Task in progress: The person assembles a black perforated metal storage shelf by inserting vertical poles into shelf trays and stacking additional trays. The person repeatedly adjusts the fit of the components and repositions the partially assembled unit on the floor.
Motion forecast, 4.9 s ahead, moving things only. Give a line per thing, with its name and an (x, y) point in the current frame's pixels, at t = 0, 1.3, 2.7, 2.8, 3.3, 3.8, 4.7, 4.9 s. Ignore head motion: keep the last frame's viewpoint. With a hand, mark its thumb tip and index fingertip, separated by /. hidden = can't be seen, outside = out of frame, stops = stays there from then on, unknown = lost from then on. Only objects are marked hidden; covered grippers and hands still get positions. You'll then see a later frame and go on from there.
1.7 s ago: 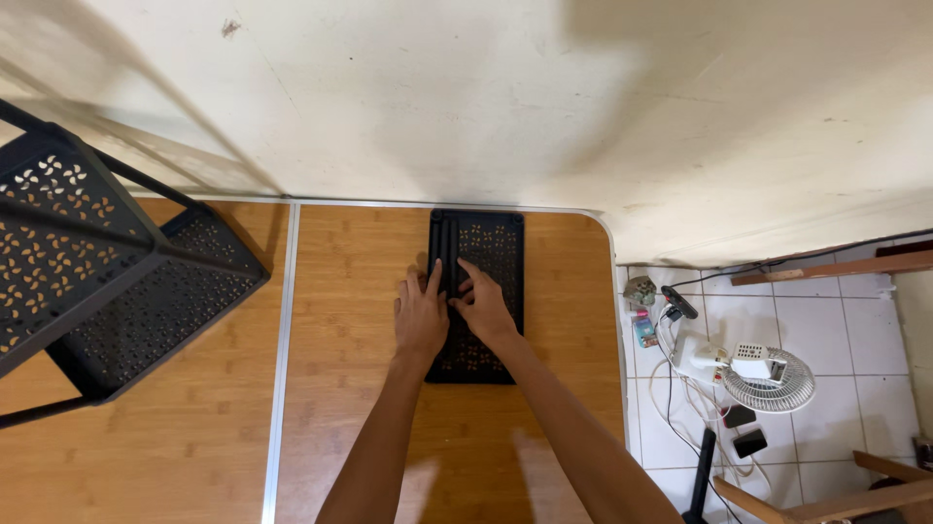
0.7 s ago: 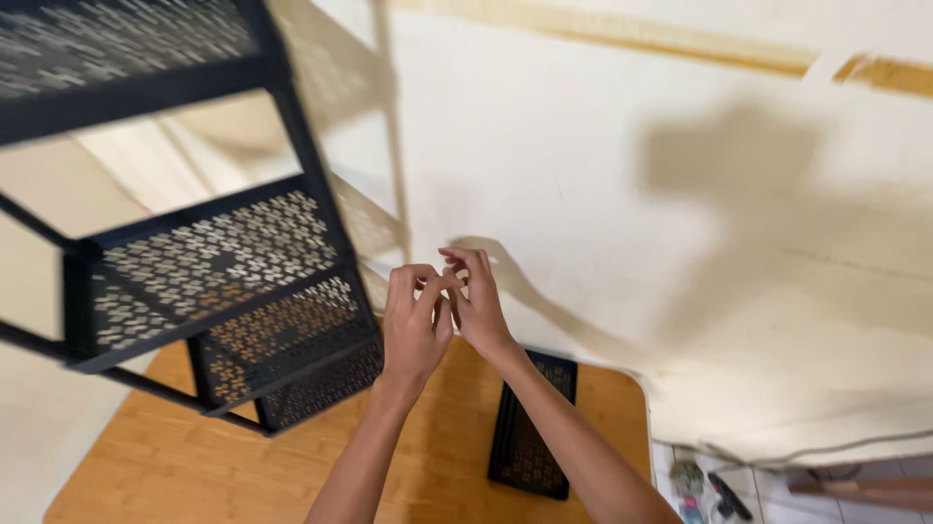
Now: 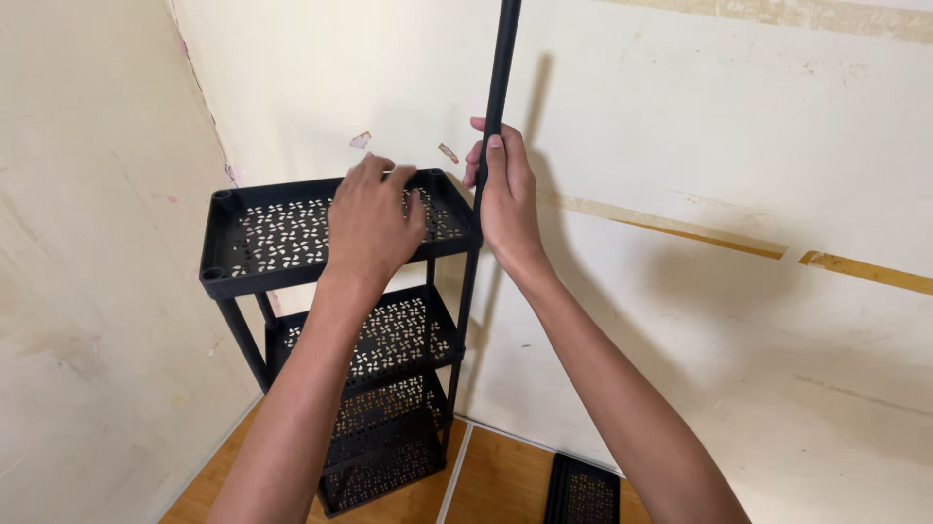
black shelf pole: (499, 87) (484, 112) (480, 105) (478, 105) (482, 102) (486, 104) (478, 92) (487, 99)
left hand: (414, 195)/(408, 173) (423, 242)/(417, 217) (408, 220)/(390, 221) (407, 221)/(390, 222) (404, 217)/(390, 220) stops
right hand: (496, 137)/(470, 128) (486, 106)/(477, 162) (452, 202)/(469, 191) (453, 203)/(465, 191) (448, 219)/(469, 201) (457, 217)/(459, 198) (457, 213)/(477, 201) (465, 214)/(476, 205)

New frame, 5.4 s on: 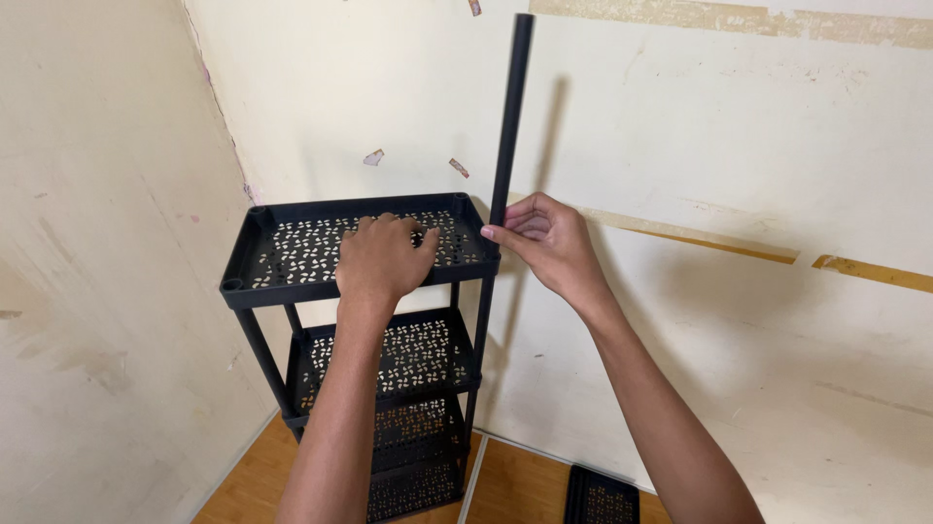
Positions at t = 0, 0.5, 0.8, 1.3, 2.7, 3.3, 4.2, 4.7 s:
black shelf pole: (510, 128) (515, 136) (520, 136) (528, 131) (516, 125) (520, 111) (595, 267) (636, 423)
left hand: (432, 233)/(412, 238) (432, 230)/(412, 231) (430, 228)/(411, 227) (425, 226)/(408, 230) (428, 227)/(413, 232) (426, 227)/(414, 233) (569, 342)/(595, 307) (661, 459)/(660, 424)
right hand: (487, 232)/(501, 223) (476, 235)/(496, 221) (484, 239)/(484, 223) (469, 238)/(487, 230) (470, 237)/(494, 229) (479, 230)/(490, 216) (595, 357)/(622, 270) (661, 475)/(668, 425)

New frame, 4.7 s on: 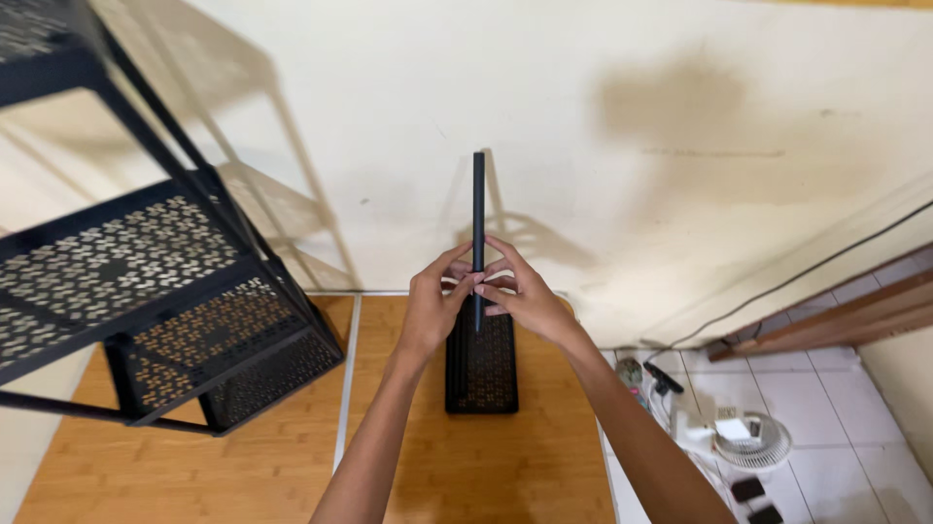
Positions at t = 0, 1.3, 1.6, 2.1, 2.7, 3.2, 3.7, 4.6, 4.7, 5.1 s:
black shelf pole: (478, 242) (481, 330) (477, 343) (477, 343) hidden hidden hidden hidden hidden hidden
black tiered shelf unit: (124, 277) (124, 277) (124, 277) (124, 277) (124, 277) (127, 284) (138, 277) (154, 275) (156, 272) (164, 269)
black perforated shelf tray: (29, 36) (29, 36) (29, 36) (29, 36) (29, 36) outside outside (2, 81) (8, 77) (36, 60)
left hand: (476, 277)/(472, 241) (475, 369)/(475, 339) (457, 366)/(461, 338) (375, 303)/(373, 278) outside outside outside outside outside outside
right hand: (480, 291)/(483, 239) (480, 355)/(489, 328) (471, 348)/(482, 320) (379, 266)/(370, 233) outside outside outside outside outside outside

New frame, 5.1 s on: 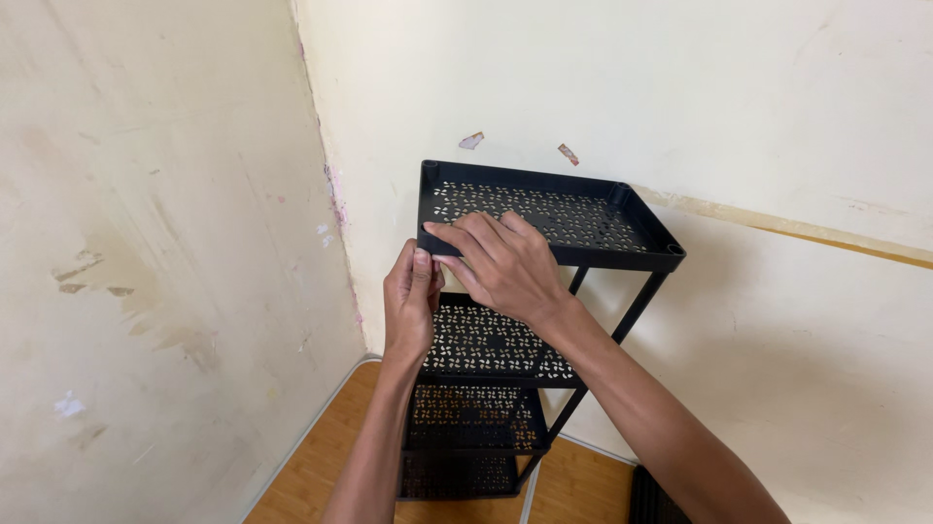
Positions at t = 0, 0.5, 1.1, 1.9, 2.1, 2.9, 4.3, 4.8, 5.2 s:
black tiered shelf unit: (488, 346) (485, 345) (469, 347) (432, 342) (428, 344) (395, 329) (406, 339) (397, 340) (393, 331)
black perforated shelf tray: (542, 217) (535, 218) (507, 215) (464, 224) (444, 224) (392, 203) (402, 197) (384, 197) (382, 194)
left hand: (418, 246)/(440, 271) (414, 250)/(436, 282) (376, 261)/(398, 301) (343, 200)/(359, 196) (324, 209)/(332, 238) (300, 237)/(330, 281) (368, 265)/(390, 308) (343, 280)/(361, 329) (374, 288)/(312, 260)
right hand: (439, 261)/(435, 223) (437, 263)/(432, 223) (403, 274)/(392, 238) (443, 240)/(426, 261) (428, 258)/(415, 267) (425, 273)/(416, 262) (388, 274)/(392, 261) (367, 284)/(370, 263) (448, 258)/(455, 198)

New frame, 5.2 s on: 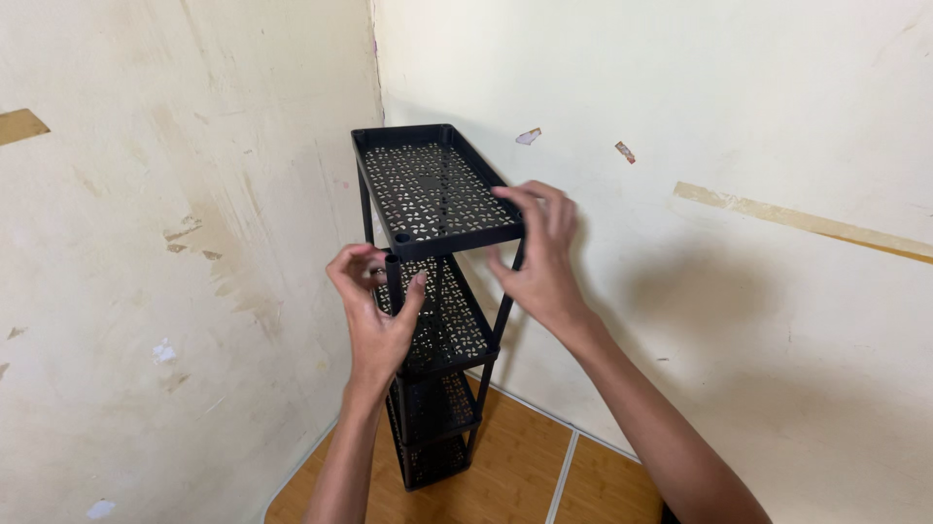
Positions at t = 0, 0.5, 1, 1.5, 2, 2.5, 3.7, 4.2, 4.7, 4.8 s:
black tiered shelf unit: (437, 323) (437, 323) (443, 330) (453, 345) (438, 329) (445, 338) (474, 348) (461, 338) (461, 328) (461, 328)
black perforated shelf tray: (434, 189) (436, 195) (437, 200) (471, 204) (457, 205) (455, 192) (500, 216) (500, 203) stops
left hand: (420, 271)/(368, 242) (402, 282)/(396, 246) (430, 279)/(400, 237) (421, 286)/(441, 247) (388, 209)/(400, 186) (328, 177)/(349, 222) (386, 251)/(405, 271) (405, 239)/(420, 243) (403, 212)/(418, 237) (404, 211)/(419, 236)
right hand: (491, 249)/(500, 192) (517, 257)/(516, 215) (512, 269)/(498, 234) (441, 311)/(463, 263) (497, 287)/(510, 267) (567, 247)/(573, 208) (422, 252)/(414, 222) (405, 231)/(413, 215) (406, 212)/(421, 206) (406, 212)/(422, 204)

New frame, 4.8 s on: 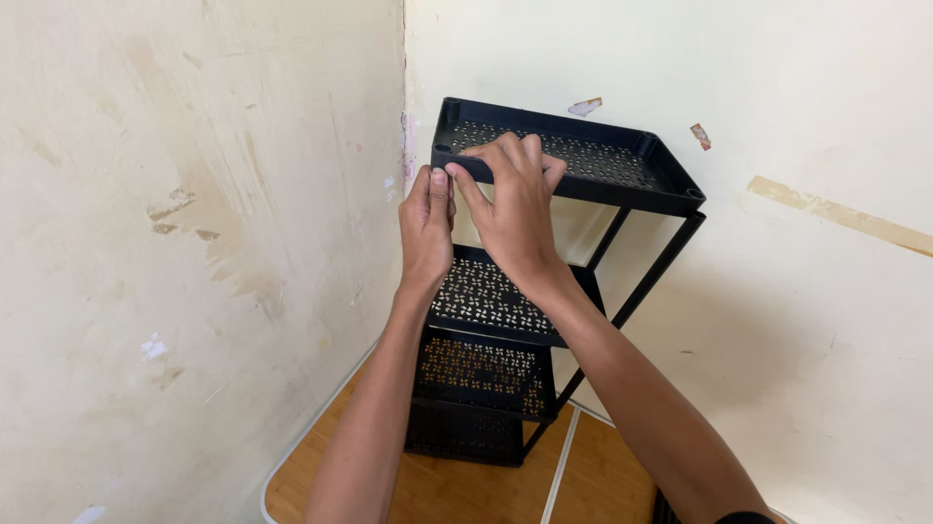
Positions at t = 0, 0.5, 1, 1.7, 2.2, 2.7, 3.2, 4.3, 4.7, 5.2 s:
black tiered shelf unit: (499, 306) (499, 307) (509, 321) (512, 357) (517, 339) (502, 328) stops
black perforated shelf tray: (560, 159) (563, 156) (571, 168) (564, 198) (570, 193) (553, 199) (545, 204) (542, 205) (548, 200) (546, 197)
left hand: (438, 170)/(451, 200) (440, 167)/(453, 206) (430, 185)/(441, 231) (421, 232)/(439, 274) (392, 189)/(415, 191) (407, 136)/(443, 144) (410, 135)/(434, 175) (411, 135)/(423, 177) (415, 151)/(446, 158) (428, 165)/(442, 167)
right hand: (447, 171)/(464, 162) (448, 169)/(468, 157) (458, 185)/(477, 173) (463, 248)/(477, 234) (491, 163)/(486, 156) (427, 137)/(450, 144) (426, 140)/(442, 152) (427, 140)/(450, 162) (430, 132)/(450, 147) (424, 131)/(445, 149)

